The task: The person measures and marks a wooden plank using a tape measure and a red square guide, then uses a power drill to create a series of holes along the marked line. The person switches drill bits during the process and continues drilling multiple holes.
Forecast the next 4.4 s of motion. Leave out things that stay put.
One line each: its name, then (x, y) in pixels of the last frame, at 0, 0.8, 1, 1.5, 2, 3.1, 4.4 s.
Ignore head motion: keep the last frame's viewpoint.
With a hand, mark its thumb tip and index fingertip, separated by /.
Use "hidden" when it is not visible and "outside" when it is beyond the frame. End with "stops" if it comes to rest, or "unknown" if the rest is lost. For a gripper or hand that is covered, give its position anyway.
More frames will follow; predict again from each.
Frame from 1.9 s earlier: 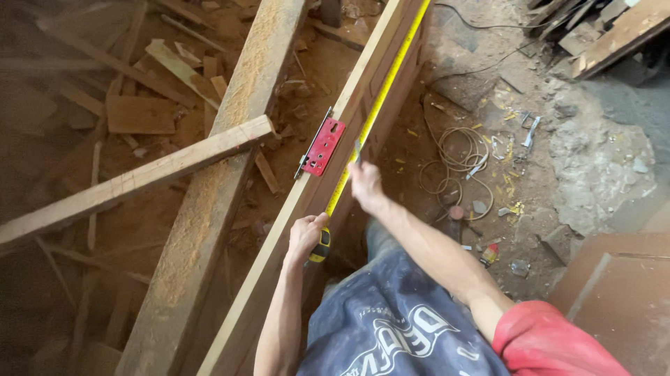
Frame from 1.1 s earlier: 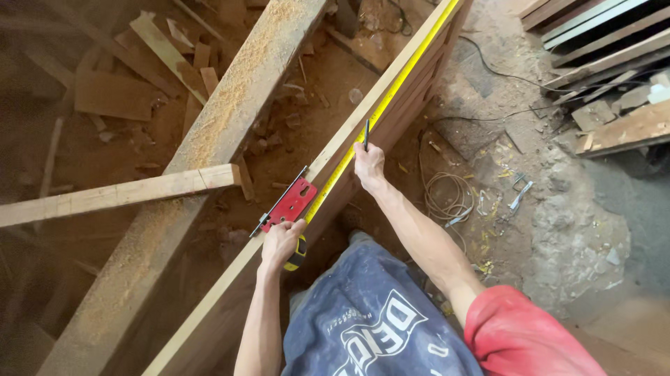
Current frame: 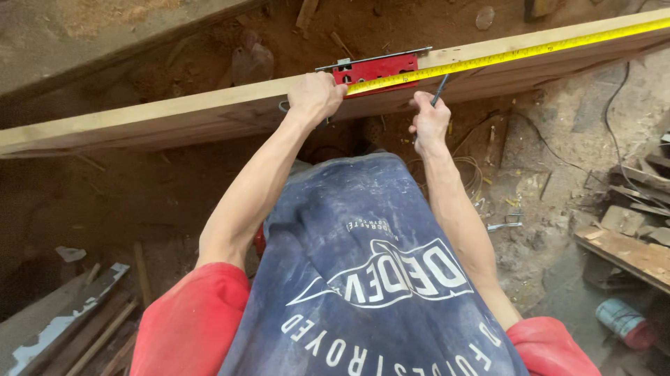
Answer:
yellow and black tape measure: (317, 113) (311, 113) (309, 114) (302, 117) (305, 113) (305, 109) (306, 153)
dark pencil: (434, 99) (404, 95) (404, 95) (407, 95) (411, 98) (451, 129) (432, 71)
red mortise lock: (375, 73) (362, 76) stops
left hand: (345, 87)/(330, 94) (333, 82)/(315, 87) (329, 86)/(310, 90) (324, 87)/(311, 88) (321, 85)/(309, 88) (325, 80)/(315, 81) (332, 129)/(319, 128)
right hand: (420, 95)/(419, 96) (392, 85)/(395, 85) (392, 87)/(396, 84) (396, 86)/(399, 83) (399, 89)/(404, 86) (456, 116)/(443, 117) (424, 65)/(425, 60)

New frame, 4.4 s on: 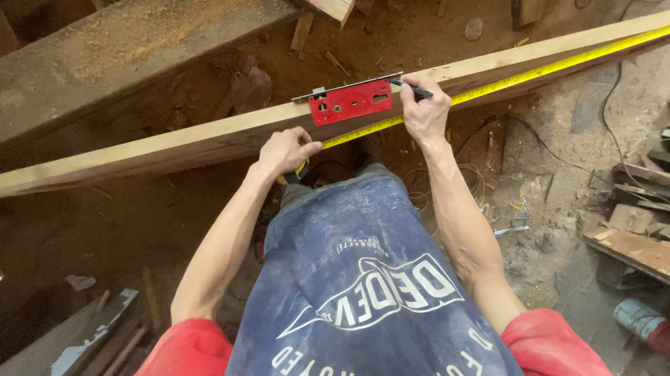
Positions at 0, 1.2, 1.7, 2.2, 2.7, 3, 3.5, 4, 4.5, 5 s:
yellow and black tape measure: (294, 171) (341, 180) (309, 196) (294, 187) (398, 25) outside outside stops
dark pencil: (414, 90) (329, 119) (336, 126) (358, 127) (385, 50) outside (381, 6) (452, 178) (420, 151) (462, 176)
red mortise lock: (351, 101) (351, 101) (351, 101) (351, 101) (351, 101) (324, 119) (304, 113) (195, 8) (296, 19) (296, 19)
wooden panel door: (327, 127) (327, 127) (327, 127) (327, 127) (327, 127) (327, 127) (327, 127) (327, 127) (302, 132) (375, 112)
left hand: (320, 147)/(307, 146) (345, 170)/(336, 172) (306, 168)/(300, 175) (298, 158)/(289, 148) (322, 63)/(311, 60) (321, 125)/(301, 82) (309, 134)/(302, 100) (222, 46)/(183, 16) (294, 135)/(277, 109) (302, 123)/(295, 98)
right hand: (406, 84)/(406, 79) (323, 118)/(319, 106) (330, 123)/(330, 120) (341, 124)/(346, 138) (370, 41)/(382, 42) outside outside (473, 157)/(459, 170) (441, 143)/(421, 147) (454, 157)/(454, 150)

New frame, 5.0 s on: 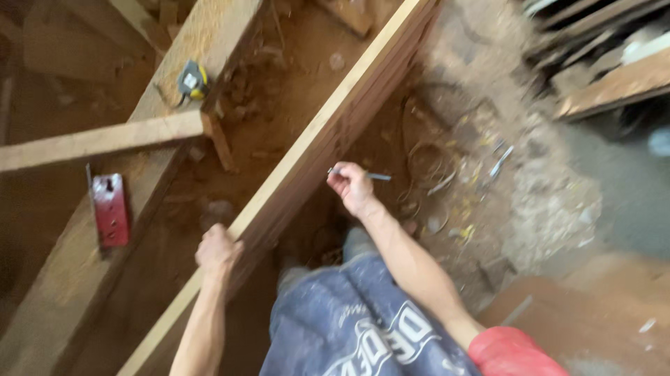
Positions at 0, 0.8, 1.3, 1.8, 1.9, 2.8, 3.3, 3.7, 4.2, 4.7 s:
dark pencil: (362, 174) (389, 192) (389, 191) (389, 193) (393, 189) (387, 203) (388, 197) (385, 208) (385, 179) (316, 176)
wooden panel door: (288, 188) (327, 213) (319, 211) (315, 209) (315, 211) (300, 212) (299, 215) (304, 213) (299, 223) (311, 235)
left hand: (241, 243)/(222, 233) (324, 254)/(311, 234) (322, 255)/(309, 236) (325, 254)/(312, 234) (326, 254)/(313, 235) (326, 251)/(312, 233) (328, 252)/(314, 234) (328, 251)/(315, 233) (331, 250)/(318, 233) (321, 238)/(313, 231)
right hand: (344, 170)/(340, 166) (369, 179)/(370, 179) (368, 175)/(370, 177) (366, 179)/(369, 181) (369, 174)/(373, 176) (358, 194)/(362, 194) (359, 191)/(363, 190) (355, 199)/(358, 203) (355, 191)/(359, 187) (330, 200)/(330, 199)

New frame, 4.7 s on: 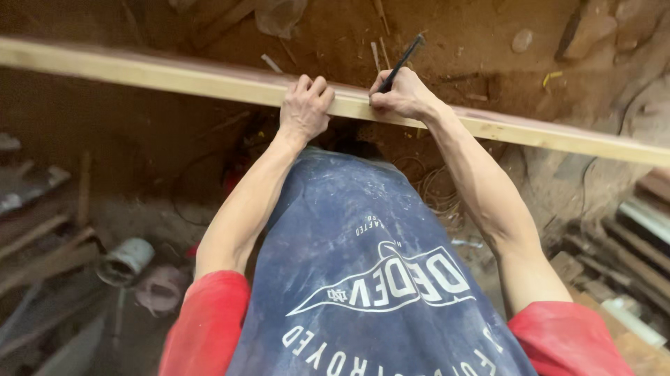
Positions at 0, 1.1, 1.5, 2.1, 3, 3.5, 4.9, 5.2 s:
dark pencil: (398, 67) (392, 73) (454, 77) (391, 82) (465, 173) (412, 157) outside outside
wooden panel door: (340, 99) (344, 101) (343, 108) (329, 114) (338, 109) (341, 103) (336, 73) (390, 33)
left hand: (322, 112)/(327, 99) (322, 106)/(331, 100) (316, 118)/(326, 110) (319, 119)/(327, 108) (364, 139)/(367, 116) (366, 134)/(366, 108) (346, 118)/(359, 102) (359, 110)/(358, 95)
right hand: (375, 100)/(377, 99) (383, 101)/(385, 101) (443, 116)/(442, 113) (387, 113)/(387, 107) (472, 140)/(470, 143) (413, 128)/(412, 130) (390, 196)/(387, 191) (331, 262)/(331, 260)

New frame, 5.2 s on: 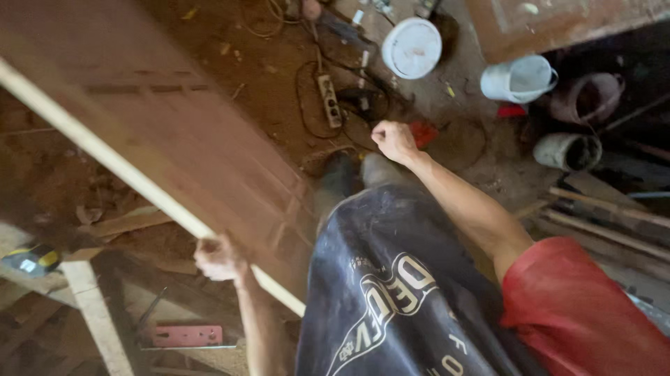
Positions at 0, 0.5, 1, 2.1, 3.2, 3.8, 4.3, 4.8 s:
wooden panel door: (188, 157) (180, 176) (194, 170) (194, 170) (194, 170) (225, 176) (201, 167) (188, 161)
gray corded power drill: (356, 101) (356, 101) (356, 101) (361, 62) (243, 169) (224, 148) (259, 121) (265, 166)
left hand: (210, 227)/(199, 239) (175, 198)/(158, 204) (343, 149)/(337, 150) (362, 131)/(356, 131) (224, 146)/(247, 132) (209, 192)/(179, 204) (193, 203)/(179, 212) (229, 157)/(250, 133)
right hand: (376, 136)/(375, 134) (436, 160)/(436, 161) (408, 158)/(406, 159) (363, 95)/(381, 84) (289, 204)/(282, 152) (274, 170)/(269, 156) (293, 157)/(286, 126) (313, 159)/(302, 127)

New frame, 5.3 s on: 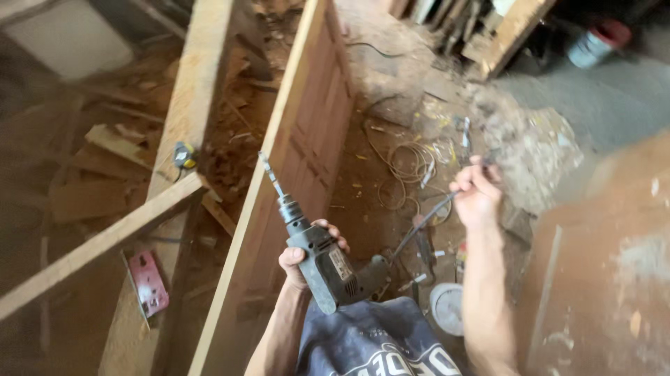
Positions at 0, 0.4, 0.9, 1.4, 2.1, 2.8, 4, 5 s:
wooden panel door: (288, 183) (288, 183) (288, 183) (288, 183) (288, 183) (288, 183) (286, 210) (228, 228)
gray corded power drill: (322, 263) (323, 253) (341, 236) (239, 238) (410, 227) (414, 246) (385, 216) (324, 247)
left hand: (298, 251)/(324, 222) (314, 255)/(347, 221) (339, 222)/(360, 208) (250, 235)/(265, 219) (412, 217)/(408, 219) (419, 243)/(413, 243) (284, 252)/(267, 253) (299, 243)/(288, 233)
right hand: (477, 172)/(477, 165) (391, 198)/(379, 200) (433, 184)/(430, 185) (525, 281)/(525, 283) (442, 264)/(443, 269) (425, 252)/(428, 250) (387, 246)/(388, 236) (333, 275)/(335, 259)

